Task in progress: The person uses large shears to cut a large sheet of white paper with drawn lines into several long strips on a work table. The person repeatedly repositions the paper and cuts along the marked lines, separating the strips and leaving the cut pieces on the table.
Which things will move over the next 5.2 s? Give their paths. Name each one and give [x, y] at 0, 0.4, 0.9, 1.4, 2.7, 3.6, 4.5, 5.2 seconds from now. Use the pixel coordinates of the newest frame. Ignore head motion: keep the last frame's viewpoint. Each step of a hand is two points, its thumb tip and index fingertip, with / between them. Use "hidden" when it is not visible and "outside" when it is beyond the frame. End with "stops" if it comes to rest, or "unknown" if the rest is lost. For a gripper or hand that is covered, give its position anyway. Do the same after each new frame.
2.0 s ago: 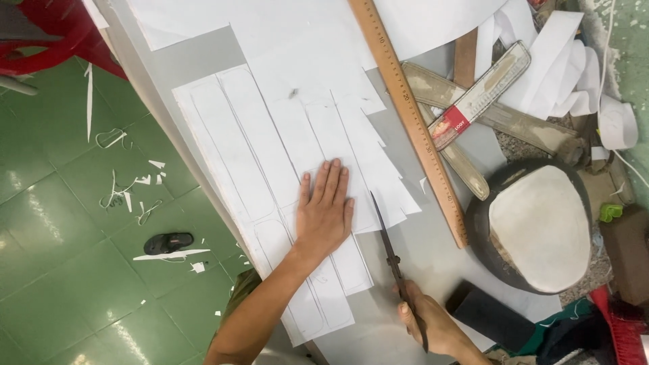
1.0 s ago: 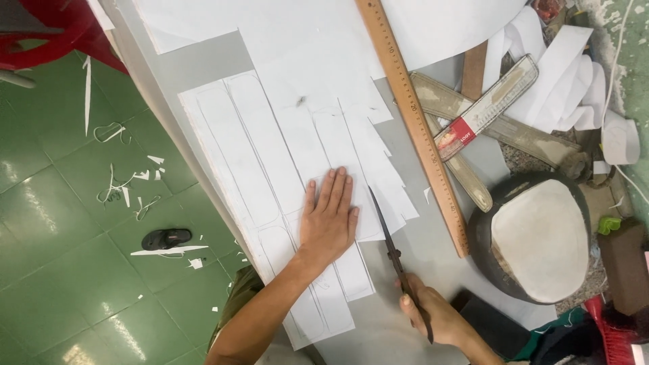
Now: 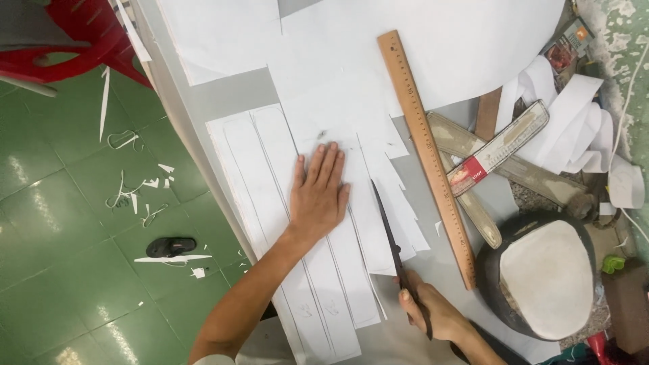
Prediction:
large black shears: [396, 249] [390, 235] [389, 228] [380, 207] [308, 244] [280, 161] [275, 147] [320, 145]
left hand: [348, 185]/[341, 151] [348, 184]/[341, 150] [348, 185]/[340, 151] [348, 184]/[340, 150] [326, 122]/[346, 105] [306, 88]/[337, 80] [298, 72]/[331, 71] [298, 75]/[329, 70]
right hand: [399, 292]/[393, 286] [392, 275]/[388, 268] [392, 268]/[393, 274] [379, 242]/[382, 248] [274, 264]/[268, 271] [238, 155]/[226, 179] [247, 152]/[217, 146] [297, 148]/[271, 147]

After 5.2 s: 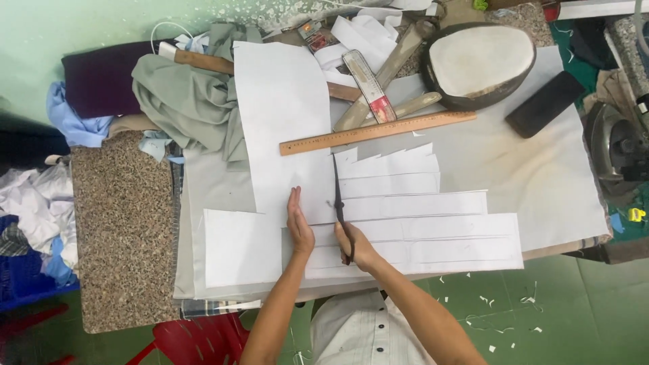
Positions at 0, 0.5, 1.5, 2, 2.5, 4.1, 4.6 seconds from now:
large black shears: [339, 206] [406, 223] [399, 268] [385, 252] [411, 247] [434, 161] [434, 161]
large white paper sheet: [282, 160] [282, 160] [282, 160] [282, 160] [282, 160] [289, 364] [290, 364]
left hand: [294, 209]/[295, 189] [294, 166]/[281, 154] [362, 232]/[356, 207] [361, 230]/[354, 208] [298, 198]/[287, 187] outside outside
right hand: [337, 221]/[333, 238] [406, 262]/[414, 254] [411, 296]/[410, 319] [381, 278]/[384, 291] [400, 277]/[405, 270] outside outside/[243, 347]

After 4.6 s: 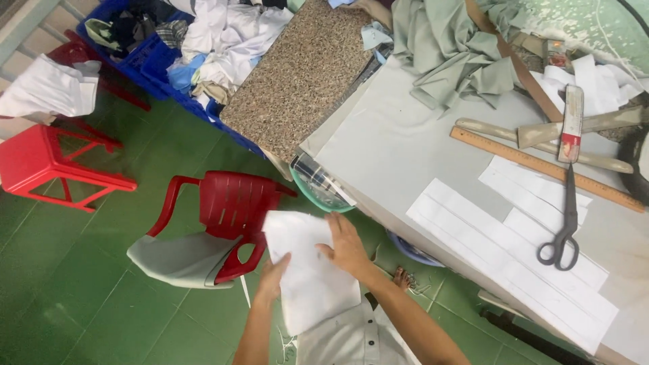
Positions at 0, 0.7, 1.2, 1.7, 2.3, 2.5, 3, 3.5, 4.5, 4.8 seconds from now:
large black shears: [570, 216] [570, 216] [570, 216] [552, 213] [581, 243] [605, 271] [548, 266] [497, 249] [425, 257] [426, 249]
white paper panel with lines and scribbles: [560, 299] [560, 299] [560, 299] [560, 299] [560, 299] [560, 299] [536, 270] [516, 251] [494, 247] [494, 247]
white paper panel with drawn lines: [461, 225] [461, 225] [461, 225] [461, 225] [461, 225] [461, 225] [445, 209] [430, 187] [410, 183] [410, 183]
left hand: [291, 253]/[283, 254] [328, 194]/[321, 195] [411, 203]/[404, 188] [536, 257]/[540, 237] [526, 222]/[526, 200] [512, 208]/[513, 187] [474, 222]/[469, 196] [455, 199]/[454, 177] [430, 207]/[436, 184] [431, 206]/[437, 183]
right hand: [318, 244]/[325, 216] [338, 218]/[342, 216] [548, 249]/[553, 241] [548, 242]/[566, 228] [588, 269]/[589, 264] [600, 294]/[587, 281] [546, 293]/[552, 288] [502, 273]/[491, 273] [418, 271]/[418, 263] [419, 263]/[412, 258]

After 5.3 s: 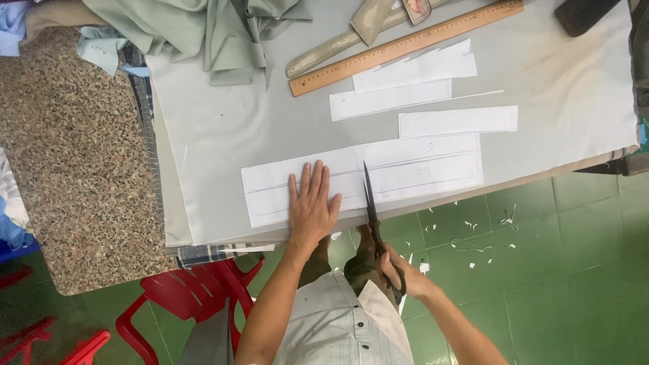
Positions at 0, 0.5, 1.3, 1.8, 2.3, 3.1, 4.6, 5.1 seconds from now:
large black shears: [373, 222] [379, 217] [401, 202] [393, 195] [467, 146] [530, 181] [484, 184] [485, 184]
white paper panel with lines and scribbles: [422, 167] [422, 167] [326, 72] [259, 144] stops
white paper panel with drawn lines: [303, 188] [305, 187] [310, 191] [307, 189] [357, 173] [394, 175] stops
left hand: [341, 196]/[327, 167] [340, 190]/[327, 167] [278, 110]/[275, 106] [307, 199]/[307, 178] [373, 169]/[340, 162] [425, 174]/[392, 168] [412, 174]/[385, 166] [412, 173]/[385, 166]
right hand: [379, 255]/[374, 265] [375, 252]/[375, 258] [388, 241]/[391, 236] [392, 230]/[394, 231] [484, 177]/[484, 181] [574, 200]/[549, 196] [522, 204]/[510, 204] [518, 203]/[515, 204]

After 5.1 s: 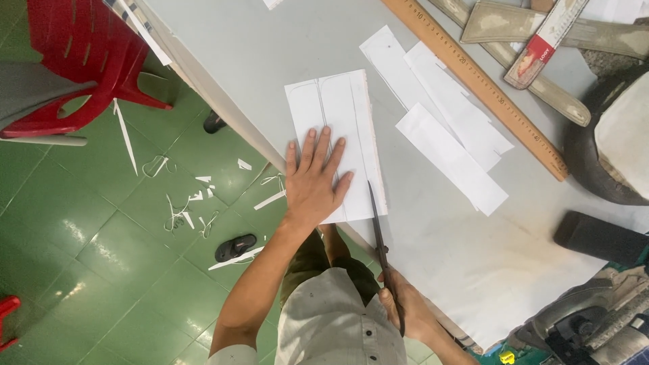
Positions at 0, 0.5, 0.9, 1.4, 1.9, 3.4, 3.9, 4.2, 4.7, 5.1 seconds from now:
large black shears: [381, 249] [379, 229] [378, 224] [378, 221] [374, 194] [368, 169] [365, 153] [380, 158] [388, 261] [364, 227]
white paper panel with drawn lines: [336, 148] [335, 149] [334, 149] [334, 149] [334, 149] [334, 149] [334, 149] [323, 122] [325, 107] [317, 103]
left hand: [351, 170]/[343, 138] [349, 170]/[341, 138] [347, 133]/[342, 97] [346, 131]/[343, 94] [342, 128]/[342, 95] [342, 126]/[333, 88] [342, 127]/[333, 90] [340, 101]/[327, 64] [333, 149]/[316, 115] [325, 147]/[316, 116]
right hand: [382, 288]/[378, 288] [378, 270]/[373, 265] [378, 265]/[374, 264] [374, 257]/[378, 266] [367, 232]/[370, 239] [360, 202]/[370, 217] [358, 187]/[369, 204] [371, 196]/[377, 207] [398, 302]/[390, 296] [364, 267]/[363, 262]

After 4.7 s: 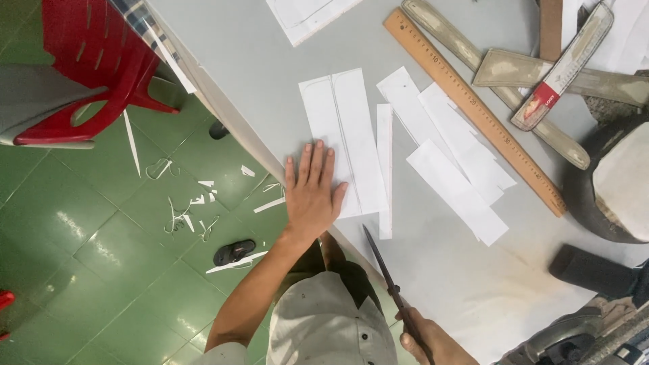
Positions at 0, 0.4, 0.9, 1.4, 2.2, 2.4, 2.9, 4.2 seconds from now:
large black shears: [393, 290] [371, 255] [371, 252] [373, 253] [370, 240] [369, 241] [365, 217] [357, 190]
left hand: [346, 182]/[331, 148] [338, 179]/[331, 149] [338, 179]/[332, 148] [338, 179]/[332, 149] [333, 158]/[322, 123] stops
right hand: [403, 333]/[393, 323] [370, 296]/[368, 287] [371, 290]/[369, 286] [373, 290]/[372, 289] [369, 280]/[366, 275] [367, 278]/[368, 279] [359, 257]/[361, 252] [348, 228]/[357, 236]

